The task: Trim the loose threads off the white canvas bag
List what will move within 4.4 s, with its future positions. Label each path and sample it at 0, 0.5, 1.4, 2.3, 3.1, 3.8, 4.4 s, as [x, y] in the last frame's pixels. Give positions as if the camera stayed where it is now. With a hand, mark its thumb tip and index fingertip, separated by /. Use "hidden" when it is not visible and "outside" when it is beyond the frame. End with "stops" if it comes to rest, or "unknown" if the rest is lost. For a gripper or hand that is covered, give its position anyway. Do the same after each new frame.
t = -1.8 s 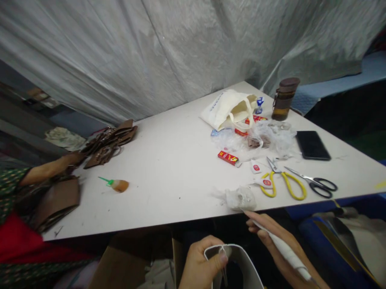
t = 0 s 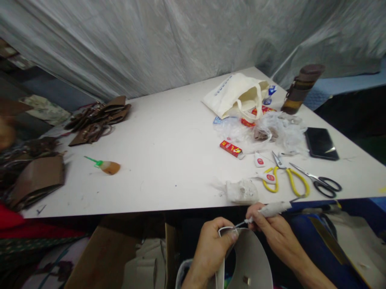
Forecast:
white canvas bag: [244, 260] [248, 265] [233, 252] [227, 251] [239, 258] [242, 261] [248, 286]
white-handled pointed tool: [270, 210] [269, 215] [283, 217] [259, 214] [269, 206] [271, 237] [289, 274]
left hand: [236, 236]/[236, 236] [240, 240]/[239, 240] [224, 227]/[226, 228] [220, 217]/[217, 217] [230, 225]/[227, 222] [231, 224]/[225, 224] [231, 240]/[225, 240]
right hand: [252, 211]/[249, 224] [251, 215]/[252, 233] [256, 205]/[251, 206] [242, 204]/[240, 205] [247, 207]/[245, 221] [241, 233]/[241, 237] [256, 246]/[247, 237]

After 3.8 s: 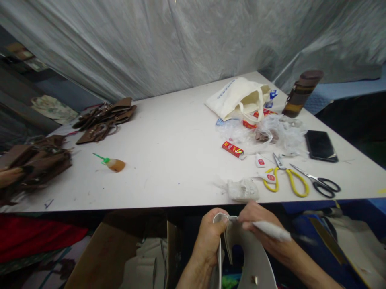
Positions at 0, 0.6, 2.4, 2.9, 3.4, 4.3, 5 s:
white canvas bag: [242, 254] [248, 275] outside outside outside outside outside
white-handled pointed tool: [270, 230] [286, 262] [250, 264] [265, 273] outside outside outside
left hand: [232, 219]/[226, 220] [232, 232]/[227, 233] unknown
right hand: [242, 226]/[242, 231] [256, 236]/[247, 229] [230, 253]/[235, 259] [245, 265]/[248, 272] outside outside [223, 278]/[221, 280]

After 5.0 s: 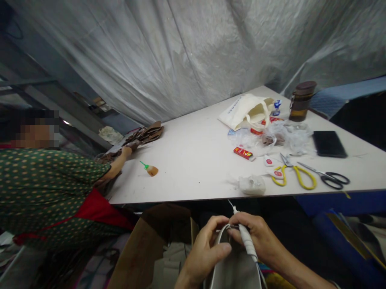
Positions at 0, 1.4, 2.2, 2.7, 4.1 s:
white canvas bag: [234, 263] [240, 221] [242, 224] [247, 231] [248, 230]
white-handled pointed tool: [247, 239] [276, 193] [260, 196] [269, 188] [293, 193]
left hand: [231, 247]/[230, 222] [237, 206]/[237, 212] [239, 212]/[240, 213] [245, 216]/[245, 217] [245, 219]/[245, 220]
right hand: [231, 230]/[230, 233] [255, 187]/[255, 187] [247, 188]/[246, 186] [254, 189]/[253, 201] [267, 192]/[263, 203]

